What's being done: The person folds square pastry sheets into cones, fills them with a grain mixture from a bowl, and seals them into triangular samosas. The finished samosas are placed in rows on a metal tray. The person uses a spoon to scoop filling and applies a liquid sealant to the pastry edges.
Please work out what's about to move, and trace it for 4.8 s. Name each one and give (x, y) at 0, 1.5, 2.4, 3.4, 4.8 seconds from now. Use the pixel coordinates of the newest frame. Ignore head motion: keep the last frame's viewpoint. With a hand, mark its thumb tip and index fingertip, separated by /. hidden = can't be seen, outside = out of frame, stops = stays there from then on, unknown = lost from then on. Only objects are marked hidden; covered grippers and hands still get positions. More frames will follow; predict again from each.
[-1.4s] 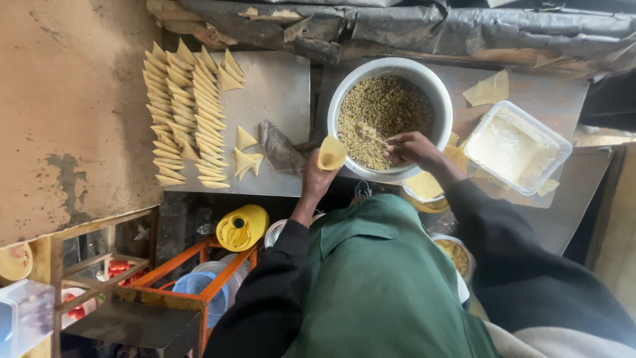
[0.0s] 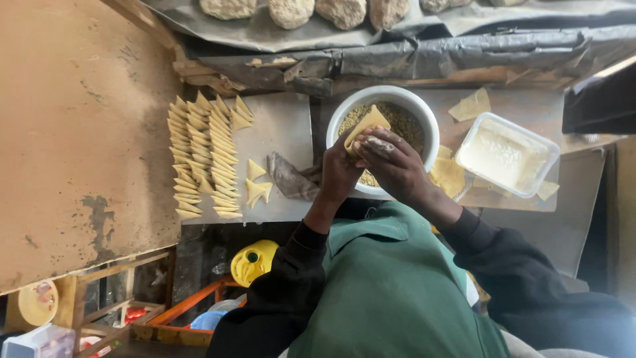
samosa pastry: (367, 127) (335, 172) (388, 182) (336, 175) (360, 186)
left hand: (373, 153)/(364, 125) (335, 168)/(343, 161) (412, 171)/(411, 163) (319, 191)/(324, 174) (362, 194)/(360, 173)
right hand: (363, 164)/(359, 150) (355, 181)/(359, 170) (500, 156)/(496, 154) (363, 186)/(338, 167) (355, 181)/(349, 166)

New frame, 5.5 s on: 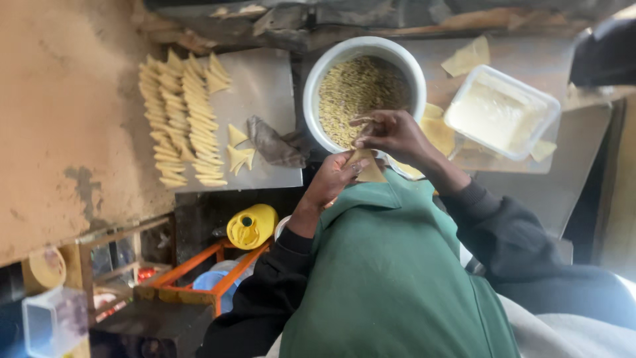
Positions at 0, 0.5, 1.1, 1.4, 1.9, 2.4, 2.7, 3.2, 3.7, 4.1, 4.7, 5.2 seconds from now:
samosa pastry: (366, 166) (316, 171) (258, 120) stops
samosa pastry: hidden hidden hidden hidden (432, 132) (377, 153) (315, 171) (278, 165) (301, 160) (320, 135) (350, 86) (334, 79)
gold-colored spoon: (395, 117) (395, 117) (395, 117) (395, 117) (395, 117) (395, 117) (371, 126) (399, 143) (370, 102) (370, 127) hidden hidden
left hand: (362, 162)/(371, 157) (310, 174)/(310, 163) (256, 127)/(240, 114) (297, 107)/(298, 105) (405, 121)/(435, 145) (383, 170)/(383, 150) (335, 173)/(329, 168) (303, 156)/(287, 151) (319, 159)/(308, 157) (332, 139)/(323, 131) (368, 98)/(363, 77) (346, 101)/(339, 76)
right hand: (359, 140)/(353, 114) (325, 162)/(322, 144) (399, 159)/(395, 151) (430, 133)/(430, 128) (451, 152)/(444, 144) (382, 160)/(383, 148) (367, 133)/(358, 125) (393, 146)/(390, 142) (373, 108)/(369, 107) (374, 134)/(366, 126) (389, 136)/(380, 130) (337, 107)/(329, 95)

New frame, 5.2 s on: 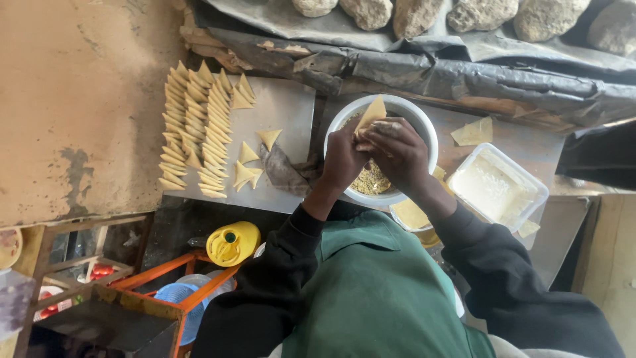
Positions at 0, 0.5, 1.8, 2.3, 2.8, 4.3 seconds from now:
samosa pastry: (371, 118) (339, 118) (462, 148) (480, 160) (489, 158) (401, 168)
left hand: (376, 141)/(374, 116) (353, 136)/(350, 122) (427, 158)/(432, 144) (444, 176)/(442, 162) (448, 172)/(456, 162) (375, 180)/(382, 170)
right hand: (369, 145)/(365, 133) (340, 142)/(340, 127) (432, 173)/(434, 167) (514, 196)/(520, 185) (483, 196)/(476, 171) (408, 188)/(387, 154)

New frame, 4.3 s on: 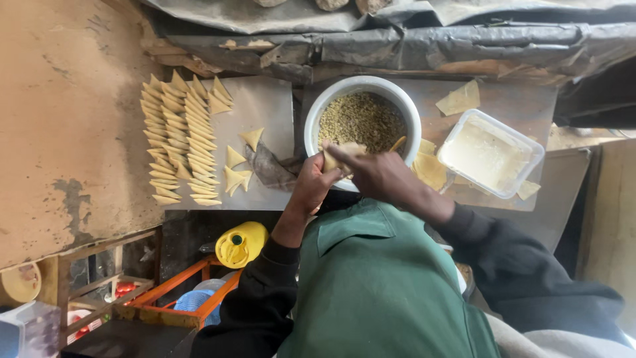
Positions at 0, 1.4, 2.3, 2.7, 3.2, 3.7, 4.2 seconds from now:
samosa pastry: (341, 157) (350, 182) (274, 195) (271, 157) (255, 164) stops
samosa pastry: hidden hidden hidden hidden (465, 184) (424, 185) (332, 210)
gold-colored spoon: (395, 148) (395, 148) (395, 148) (395, 148) (395, 148) (395, 148) (397, 161)
left hand: (337, 170)/(343, 159) (357, 189)/(361, 173) (278, 203)/(274, 197) (275, 163)/(253, 153) (413, 185)/(437, 210) (417, 199)/(426, 188) (358, 205)/(351, 198)
right hand: (369, 173)/(337, 142) (356, 159)/(349, 132) (304, 207)/(299, 183) (445, 188)/(448, 179) (477, 195)/(475, 188) (427, 186)/(437, 174) (395, 161)/(390, 157)

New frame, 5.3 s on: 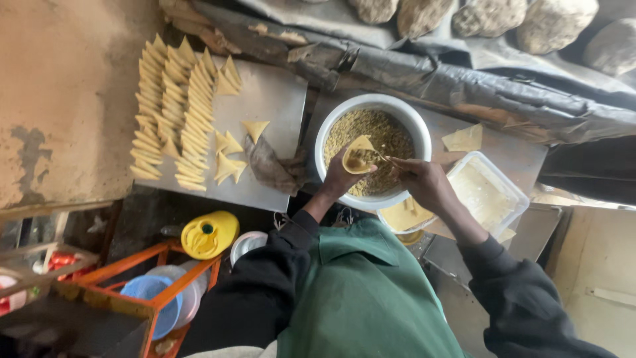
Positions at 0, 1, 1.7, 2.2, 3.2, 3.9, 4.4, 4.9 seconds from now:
samosa pastry: (359, 156) (327, 156) (360, 123) (382, 135) (404, 149) (442, 172) (424, 171) (434, 183)
gold-colored spoon: (384, 157) (379, 162) (387, 182) (392, 176) stops
left hand: (372, 170)/(362, 150) (338, 165)/(330, 146) (376, 143)/(377, 121) (384, 158)/(386, 121) (397, 143)/(405, 138) (437, 174)/(444, 169) (428, 177)/(428, 165) (428, 181)/(434, 172)
right hand: (404, 178)/(392, 161) (391, 175)/(384, 165) (397, 185)/(386, 176) (371, 162)/(371, 148) (417, 175)/(427, 158) (453, 185)/(459, 176) (479, 199)/(488, 187) (459, 209)/(456, 181)

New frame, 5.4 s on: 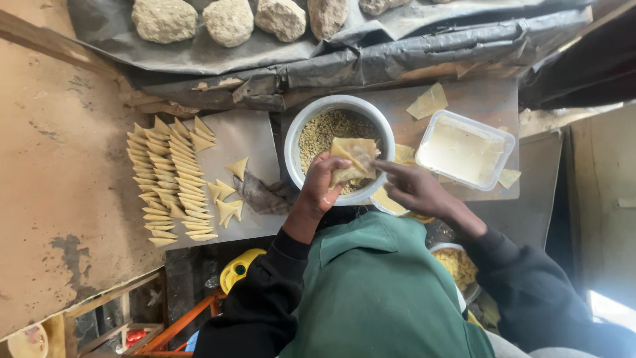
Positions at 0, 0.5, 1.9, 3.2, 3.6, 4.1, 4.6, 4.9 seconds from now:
samosa pastry: (353, 159) (349, 159) (336, 180) (354, 186) (339, 170) (340, 171) (331, 189) (331, 191)
left hand: (347, 163)/(353, 152) (342, 168)/(350, 155) (342, 187)/(338, 159) (356, 190)/(360, 177) (337, 183)/(348, 169) (322, 196)/(344, 167) (343, 203)/(310, 176) (337, 194)/(330, 182)
right hand: (387, 189)/(373, 162) (375, 167)/(358, 149) (330, 177)/(324, 154) (354, 173)/(336, 144) (357, 148)/(345, 106) (370, 190)/(349, 161) (351, 191)/(336, 162) (345, 191)/(333, 156)

